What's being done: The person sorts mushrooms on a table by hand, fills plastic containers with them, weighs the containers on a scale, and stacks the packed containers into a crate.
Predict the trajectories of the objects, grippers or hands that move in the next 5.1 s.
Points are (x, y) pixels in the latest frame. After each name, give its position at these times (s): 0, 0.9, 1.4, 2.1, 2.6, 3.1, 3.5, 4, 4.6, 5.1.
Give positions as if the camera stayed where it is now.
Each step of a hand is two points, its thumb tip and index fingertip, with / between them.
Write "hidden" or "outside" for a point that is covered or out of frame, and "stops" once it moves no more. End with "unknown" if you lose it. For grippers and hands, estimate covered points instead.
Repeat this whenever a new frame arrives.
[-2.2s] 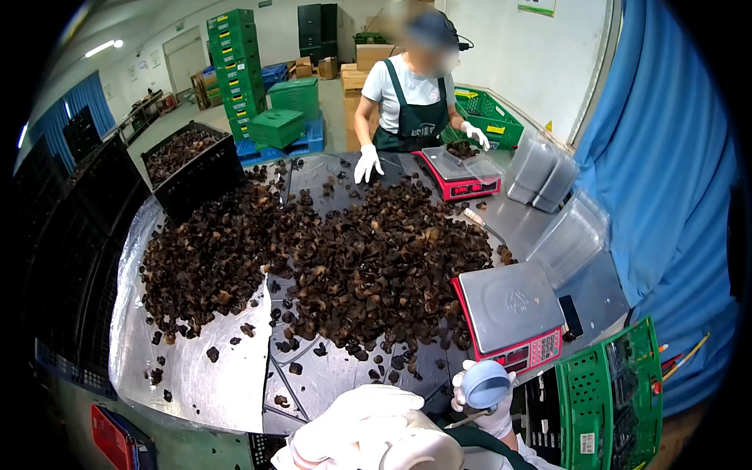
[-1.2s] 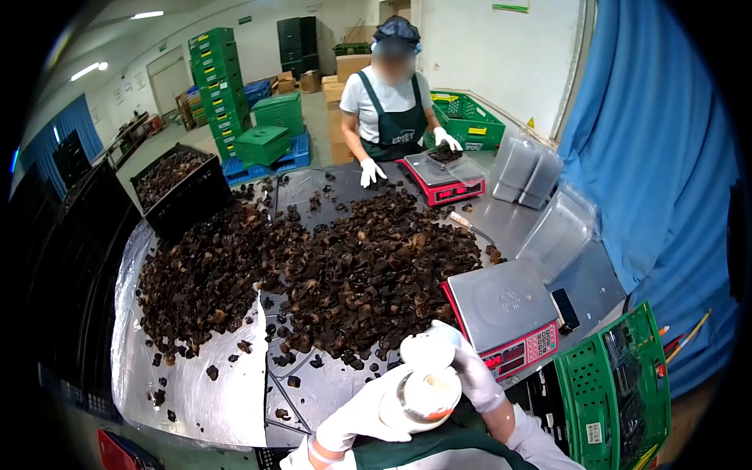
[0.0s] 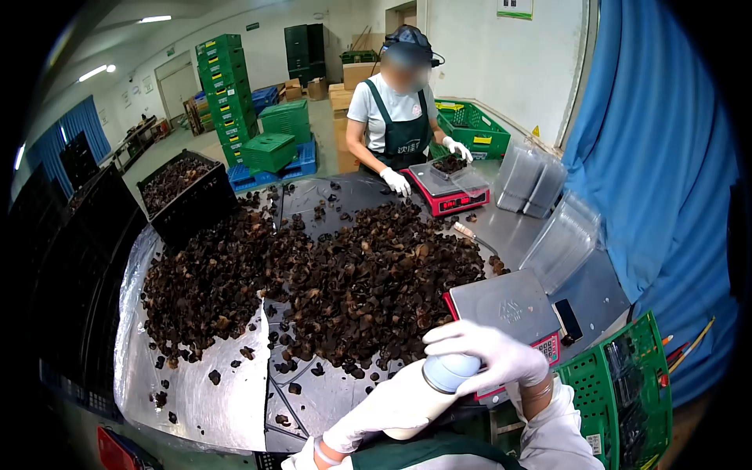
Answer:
cream thermos bottle: (421, 405) (387, 409) (413, 415) (509, 391) (538, 366) (572, 333) (601, 298) (594, 305) stops
light blue thermos cap: (451, 369) (430, 391) (454, 396) (576, 370) (598, 335) (613, 307) (612, 279) (611, 284) stops
left hand: (427, 423)/(426, 363) (420, 430)/(402, 370) (451, 437)/(436, 375) (551, 405)/(546, 353) (574, 376)/(563, 333) (594, 344)/(580, 307) (491, 367)/(485, 356) (501, 371)/(490, 360) (531, 363)/(522, 350) (528, 366)/(521, 354)
right hand: (457, 396)/(432, 351) (443, 404)/(417, 371) (454, 408)/(438, 371) (580, 382)/(564, 357) (596, 356)/(589, 321) (609, 322)/(608, 289) (609, 288)/(612, 270) (597, 292)/(604, 279) (557, 334)/(553, 332) (563, 348)/(560, 341)

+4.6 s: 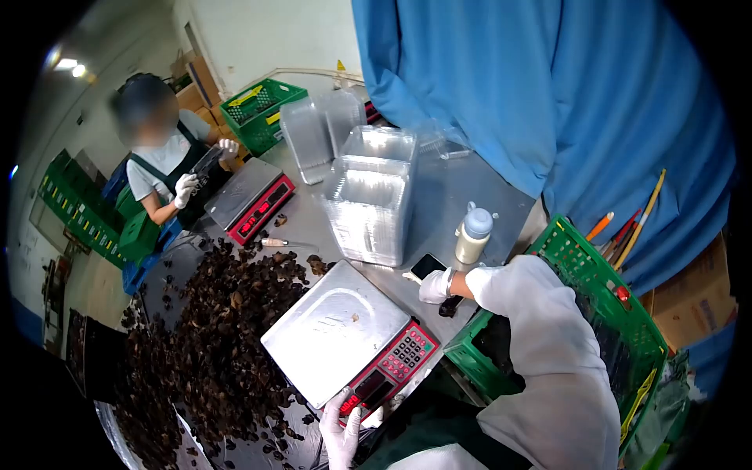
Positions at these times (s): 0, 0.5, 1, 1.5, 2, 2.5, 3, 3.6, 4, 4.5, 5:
single dark mushroom piece: (448, 308) (445, 311) (359, 366) (322, 389) (340, 447) outside (264, 451) hidden hidden hidden hidden
clear plastic clamshell container: hidden hidden hidden hidden (363, 181) (326, 335) (316, 346) stops
left hand: (358, 408)/(344, 392) (358, 410)/(348, 395) (344, 390)/(359, 368) (334, 400)/(310, 375) (348, 449)/(343, 438) outside/(302, 465) (269, 452)/(259, 447) (269, 448)/(263, 442) (252, 449)/(244, 441) (254, 430)/(249, 424) (263, 452)/(263, 452)
right hand: (435, 302)/(431, 298) (451, 314)/(445, 305) (368, 363)/(357, 355) (382, 217)/(386, 200) (400, 166)/(402, 176) (374, 373)/(368, 362) (268, 427)/(257, 418) (273, 438)/(271, 434) (229, 417)/(221, 403) (269, 415)/(252, 409) (270, 432)/(252, 423)

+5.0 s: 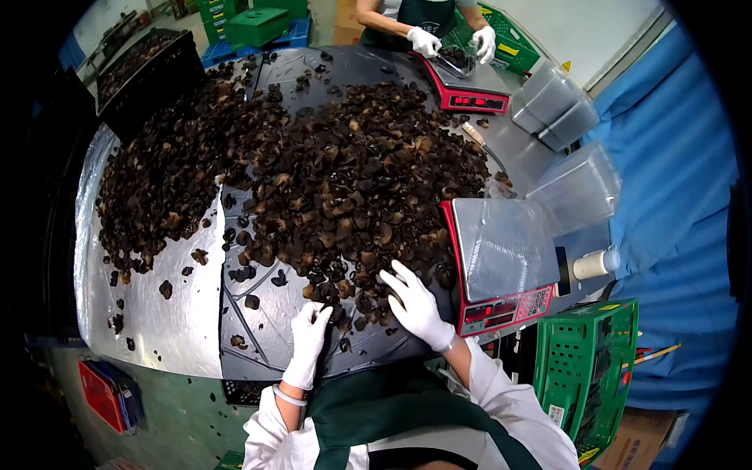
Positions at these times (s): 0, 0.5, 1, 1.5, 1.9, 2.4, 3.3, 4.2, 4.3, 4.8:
handful of dark mushrooms: hidden hidden (355, 320) (357, 334) (374, 326) (374, 326) (374, 326) (346, 327) (343, 328) (356, 329)
left hand: (329, 312)/(326, 312) (326, 328)/(321, 327) (306, 323)/(301, 321) (345, 339)/(345, 319) (333, 313)/(321, 292) (371, 297)/(366, 269) (358, 306)/(356, 294) (320, 329)/(319, 319) (317, 328)/(312, 305) (349, 358)/(342, 316)
right hand: (392, 298)/(384, 275) (387, 309)/(387, 295) (383, 312)/(382, 303) (374, 341)/(368, 321) (409, 309)/(412, 286) (398, 273)/(397, 247) (411, 287)/(405, 276) (368, 333)/(369, 322) (363, 346)/(365, 309) (365, 360)/(373, 304)

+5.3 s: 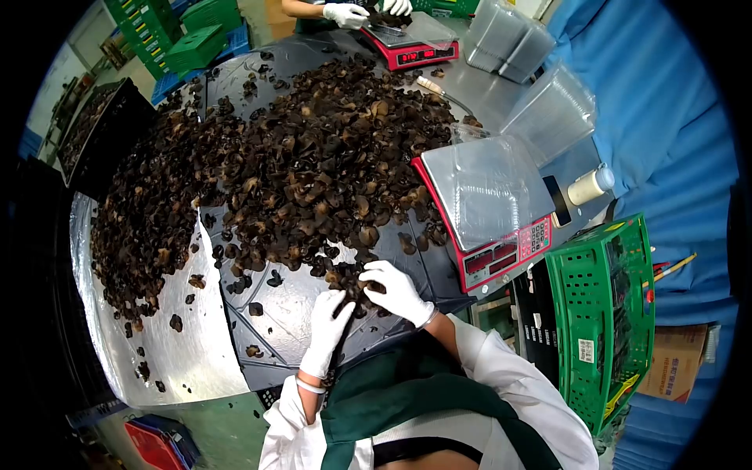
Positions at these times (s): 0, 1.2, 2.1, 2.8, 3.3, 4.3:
handful of dark mushrooms: (356, 290) (488, 210) (484, 209) (491, 211) stops
small handful of dark mushrooms: hidden hidden hidden (358, 301) (349, 291) (390, 267)
left hand: (352, 306)/(344, 293) (474, 178)/(471, 171) (302, 377)/(298, 374) (330, 353)/(321, 352) (336, 322)/(332, 314) (381, 257)/(378, 249)
right hand: (368, 290)/(363, 277) (530, 171)/(520, 169) (514, 218)/(510, 221) (379, 276)/(368, 260) (340, 271)/(330, 260) (416, 241)/(388, 238)

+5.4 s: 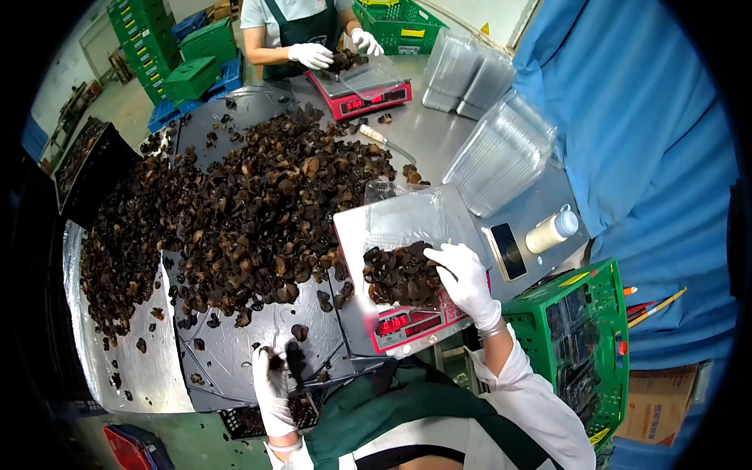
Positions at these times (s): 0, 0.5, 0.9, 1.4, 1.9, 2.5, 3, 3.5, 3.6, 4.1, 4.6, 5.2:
clear plastic clamshell container: (404, 246) (404, 246) (404, 246) (404, 246) (404, 246) (404, 246) (404, 246) (404, 246) (404, 246) (404, 246) (401, 279) (388, 335)
handful of dark mushrooms: (401, 275) (401, 275) (401, 275) (401, 275) (401, 275) (401, 275) (401, 275) (401, 275) (401, 275) (401, 275) (400, 276) (388, 332)
left hand: (261, 353)/(265, 348) (257, 351)/(281, 340) (260, 325)/(256, 318) (223, 373)/(219, 369) (301, 317)/(295, 305) (326, 307)/(320, 292) (287, 299)/(279, 288) (380, 287)/(368, 259) (385, 281)/(370, 256) (331, 298)/(328, 284) (356, 303)/(359, 294) (334, 322)/(336, 318)
right hand: (444, 266)/(432, 253) (451, 267)/(442, 251) (418, 276)/(410, 255) (479, 250)/(475, 237) (460, 221)/(463, 200) (478, 266)/(476, 251) (471, 262)/(469, 249) (482, 263)/(478, 252) (489, 267)/(485, 257) (493, 250)/(488, 228) (451, 283)/(459, 259) (430, 331)/(437, 293)

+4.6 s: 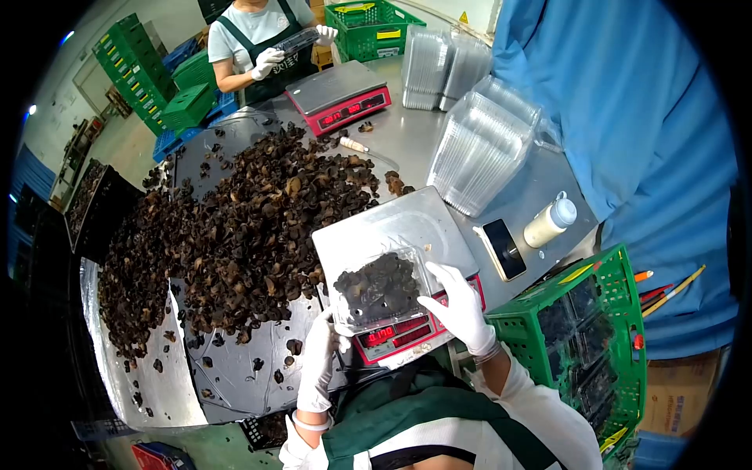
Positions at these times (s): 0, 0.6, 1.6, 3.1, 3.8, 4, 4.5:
clear plastic clamshell container: (380, 291) (367, 347) (606, 375) hidden hidden hidden hidden
handful of dark mushrooms: (378, 289) (367, 345) (603, 378) hidden hidden hidden hidden
clear plastic clamshell container: hidden hidden hidden (414, 248) (367, 269) stops
left hand: (334, 319)/(340, 308) (313, 338)/(312, 334) (342, 328)/(346, 317) (272, 402)/(260, 397) (266, 392)/(263, 389) (249, 376)/(243, 373) (268, 364)/(258, 344)
right hand: (424, 294)/(430, 269) (401, 345)/(403, 307) (626, 383)/(637, 377) (430, 293)/(436, 284) (297, 359)/(286, 354) (282, 360)/(279, 356) (285, 330)/(273, 334)

